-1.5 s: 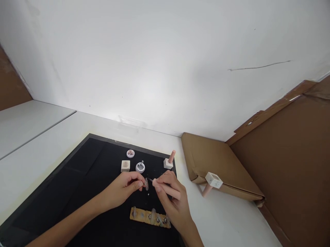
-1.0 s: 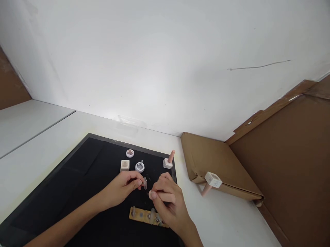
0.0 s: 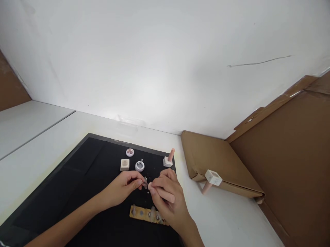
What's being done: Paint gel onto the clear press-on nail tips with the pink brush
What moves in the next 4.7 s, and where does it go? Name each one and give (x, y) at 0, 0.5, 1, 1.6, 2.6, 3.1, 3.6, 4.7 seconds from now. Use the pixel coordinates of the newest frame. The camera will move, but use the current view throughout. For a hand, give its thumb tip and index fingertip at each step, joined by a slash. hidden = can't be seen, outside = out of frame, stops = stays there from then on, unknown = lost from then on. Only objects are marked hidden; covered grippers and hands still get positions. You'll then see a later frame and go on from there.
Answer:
pink gel brush: (161, 193) (158, 193) (162, 185) (162, 190) (161, 188) (160, 188) (163, 190) (160, 186)
right hand: (153, 185)/(149, 192) (152, 183)/(150, 193) (154, 178)/(151, 184) (154, 182)/(153, 196) (153, 182)/(151, 188) (153, 181)/(151, 189) (154, 182)/(153, 198) (152, 180)/(149, 186)

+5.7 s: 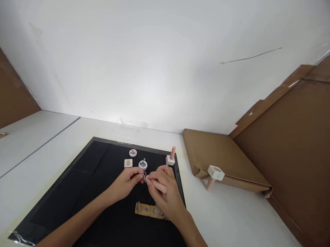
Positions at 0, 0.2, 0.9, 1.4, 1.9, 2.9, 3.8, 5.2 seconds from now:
pink gel brush: (157, 185) (160, 183) (160, 184) (164, 187) (162, 192) (177, 195) (182, 217) (190, 218)
clear nail tip on a small stand: (145, 177) (145, 178) (145, 181) (145, 185) (145, 185) (136, 230) (143, 216) (144, 217)
clear nail tip on a small stand: (156, 209) (156, 209) (156, 209) (156, 209) (156, 209) (156, 209) (156, 209) (152, 218)
tan nail holder strip: (154, 211) (154, 211) (154, 211) (154, 211) (154, 211) (154, 211) (153, 227) (153, 236)
left hand: (146, 174)/(143, 182) (146, 174)/(143, 182) (148, 178)/(145, 186) (148, 179)/(144, 187) (148, 178)/(144, 187) (137, 224)/(138, 224) (142, 212)/(144, 210) (146, 223)/(149, 217)
right hand: (152, 178)/(148, 184) (153, 178)/(150, 185) (154, 178)/(151, 185) (153, 179)/(151, 191) (153, 182)/(150, 195) (169, 190)/(165, 198) (174, 210)/(167, 220) (182, 210)/(178, 228)

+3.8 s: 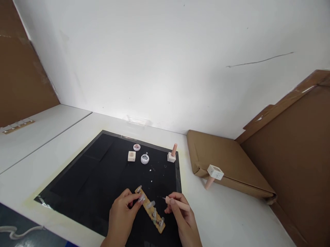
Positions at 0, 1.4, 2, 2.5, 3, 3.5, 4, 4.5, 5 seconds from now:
pink gel brush: (177, 204) (184, 206) (183, 205) (180, 205) (169, 199) (165, 195) (166, 196) (179, 173) (167, 176)
clear nail tip on a small stand: (151, 204) (150, 205) (149, 209) (149, 211) (149, 206) (145, 205) (145, 203) (145, 168) (147, 171)
left hand: (142, 198)/(143, 197) (144, 207)/(148, 204) (145, 207)/(150, 211) (144, 209)/(149, 206) (145, 204)/(152, 198) (141, 201)/(150, 201) (142, 200)/(150, 201) (145, 169)/(148, 173) (148, 175)/(147, 175)
right hand: (170, 196)/(163, 206) (177, 197)/(172, 213) (177, 196)/(174, 213) (173, 199)/(165, 200) (151, 198)/(152, 195) (147, 196)/(152, 195) (149, 194)/(152, 198) (188, 176)/(169, 158) (165, 171)/(163, 173)

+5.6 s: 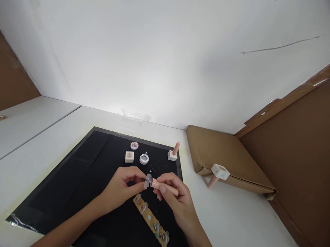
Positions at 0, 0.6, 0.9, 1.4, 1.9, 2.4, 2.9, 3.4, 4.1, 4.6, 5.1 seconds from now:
pink gel brush: (163, 187) (162, 187) (161, 186) (161, 185) (161, 185) (160, 185) (161, 186) (158, 189) (169, 185) (166, 181) (158, 185)
clear nail tip on a small stand: (147, 181) (147, 181) (147, 181) (147, 181) (146, 182) (146, 182) (146, 181) (146, 181) (145, 179) (144, 178) (143, 173)
left hand: (149, 182)/(149, 186) (147, 182)/(148, 185) (147, 182)/(147, 186) (147, 181)/(145, 185) (146, 180)/(145, 186) (146, 181)/(145, 185) (144, 180)/(147, 184) (144, 181)/(146, 186) (146, 181)/(145, 184) (147, 180)/(146, 180) (147, 177)/(145, 176)
right hand: (159, 184)/(155, 183) (158, 188)/(153, 186) (159, 187)/(151, 184) (158, 187)/(152, 180) (158, 187)/(151, 180) (161, 187)/(151, 183) (160, 187)/(154, 186) (161, 187)/(153, 192) (166, 184)/(163, 180) (164, 180)/(161, 176) (160, 180)/(153, 179)

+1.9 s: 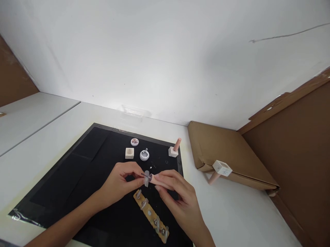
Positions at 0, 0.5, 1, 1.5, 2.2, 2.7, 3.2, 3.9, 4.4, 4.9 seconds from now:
pink gel brush: (161, 183) (160, 182) (161, 183) (158, 186) (170, 183) (167, 178) (158, 183) (156, 183) (159, 184) (173, 182)
clear nail tip on a small stand: (146, 178) (147, 178) (147, 178) (147, 178) (146, 176) (145, 175) (143, 170) (143, 171) (144, 173) (144, 175)
left hand: (147, 177)/(146, 183) (147, 177)/(146, 182) (145, 177)/(147, 181) (145, 178)/(147, 182) (146, 177)/(145, 181) (147, 177)/(146, 177) (147, 174)/(145, 173) (148, 177)/(144, 177) (149, 178)/(144, 178) (148, 178)/(145, 179)
right hand: (159, 184)/(152, 177) (162, 184)/(152, 180) (161, 184)/(155, 183) (162, 185)/(153, 190) (167, 182)/(164, 177) (165, 177)/(162, 173) (161, 177)/(154, 176) (156, 181)/(153, 179) (157, 184)/(156, 181) (169, 181)/(167, 178)

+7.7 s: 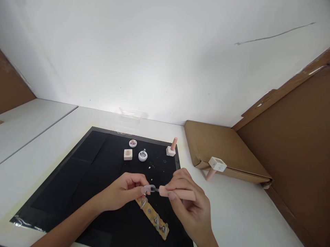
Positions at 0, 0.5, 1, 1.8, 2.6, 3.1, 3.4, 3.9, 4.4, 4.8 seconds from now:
pink gel brush: (176, 193) (185, 180) (176, 175) (173, 174) (174, 174) (166, 189) (160, 191) (155, 191) (155, 187) (160, 180)
clear nail tip on a small stand: (149, 189) (149, 184) (139, 175) (140, 177) stops
square white gel bottle: (128, 154) (128, 154) (128, 154) (128, 154) (128, 152) (137, 157) (138, 160) (136, 161) (136, 163) (138, 164)
left hand: (152, 187)/(146, 198) (150, 182)/(147, 191) (137, 175)/(140, 177) (139, 178)/(142, 177) (132, 153)/(131, 150) (134, 150)/(138, 157) (134, 155)/(138, 160) (134, 157)/(137, 161) (137, 162)/(138, 162) (137, 162)/(141, 163)
right hand: (170, 186)/(168, 194) (179, 173)/(177, 185) (172, 169)/(170, 180) (168, 168)/(166, 179) (169, 168)/(166, 178) (163, 187)/(160, 181) (159, 189)/(152, 185) (157, 188)/(145, 179) (155, 186)/(146, 176) (157, 178)/(153, 175)

